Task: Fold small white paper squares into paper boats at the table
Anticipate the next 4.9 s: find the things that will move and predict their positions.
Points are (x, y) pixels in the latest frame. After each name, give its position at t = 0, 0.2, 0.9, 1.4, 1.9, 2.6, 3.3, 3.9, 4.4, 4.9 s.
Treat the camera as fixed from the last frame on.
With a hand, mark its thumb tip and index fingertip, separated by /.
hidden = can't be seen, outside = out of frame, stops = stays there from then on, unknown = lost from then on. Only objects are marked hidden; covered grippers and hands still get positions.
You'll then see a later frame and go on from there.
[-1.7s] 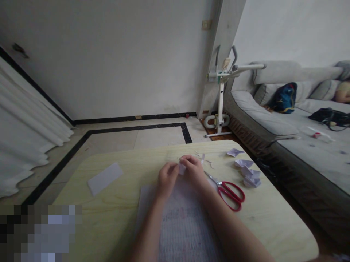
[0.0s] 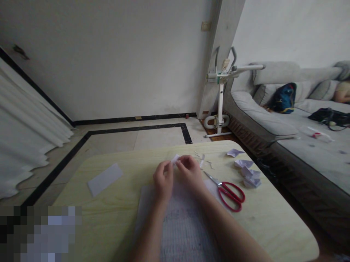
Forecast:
left hand: (171, 164)/(171, 163) (172, 163)/(174, 165) (175, 165)/(174, 159) (174, 165)/(175, 163) (175, 165)/(177, 162) (175, 165)/(177, 162) (176, 165)/(178, 162) stops

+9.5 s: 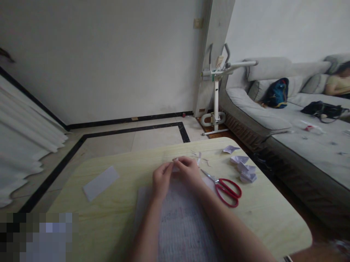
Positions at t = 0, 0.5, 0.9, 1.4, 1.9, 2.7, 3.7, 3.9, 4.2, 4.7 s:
right hand: (175, 161)/(174, 163) (175, 161)/(174, 164) (176, 161)/(175, 164) (176, 162)/(174, 165) (179, 157)/(178, 163) (177, 159)/(178, 165) (176, 162)/(177, 167) (176, 161)/(176, 163) (176, 161)/(177, 163) (179, 159)/(181, 163)

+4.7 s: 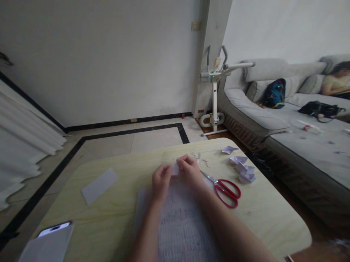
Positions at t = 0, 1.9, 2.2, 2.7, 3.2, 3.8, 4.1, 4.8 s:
small folded white paper: (175, 169) (176, 166) (170, 162) (174, 164) (171, 159) (173, 160) (174, 163) (171, 164)
right hand: (179, 160)/(181, 164) (178, 160)/(181, 162) (175, 162)/(177, 164) (176, 160)/(177, 164) (174, 162)/(172, 160) (174, 163)/(175, 162) (175, 163)/(179, 165) (173, 165)/(174, 166)

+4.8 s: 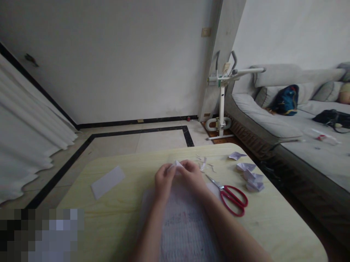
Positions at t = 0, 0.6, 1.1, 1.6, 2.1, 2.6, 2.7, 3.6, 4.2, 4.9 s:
left hand: (175, 166)/(175, 165) (178, 167)/(178, 167) (181, 169)/(181, 171) (181, 171)/(181, 173) (181, 171)/(181, 174) (180, 170)/(180, 171) (180, 170)/(181, 172) (180, 169)/(180, 170) (179, 169)/(179, 170) (176, 168)/(175, 166)

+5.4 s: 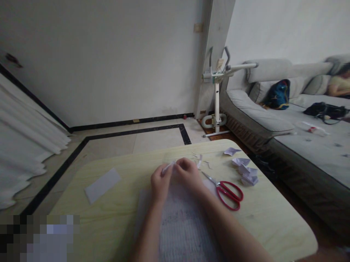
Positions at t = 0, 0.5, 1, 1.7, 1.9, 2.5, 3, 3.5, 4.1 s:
small folded white paper: (168, 168) (175, 166) (174, 164) (169, 166) (167, 169) (173, 173) (177, 176) (179, 175) (177, 164)
left hand: (173, 166)/(172, 165) (173, 166)/(174, 166) (171, 165)/(172, 165) (168, 166)/(170, 169) (168, 167)/(166, 173) (176, 171)/(175, 177) (180, 173)/(176, 182) (180, 173)/(181, 177) (173, 166)/(175, 166)
right hand: (176, 165)/(177, 168) (176, 167)/(175, 167) (176, 166)/(174, 162) (182, 163)/(177, 157) (178, 166)/(176, 163) (176, 173)/(175, 171) (181, 172)/(178, 175) (181, 171)/(174, 173) (174, 166)/(172, 165)

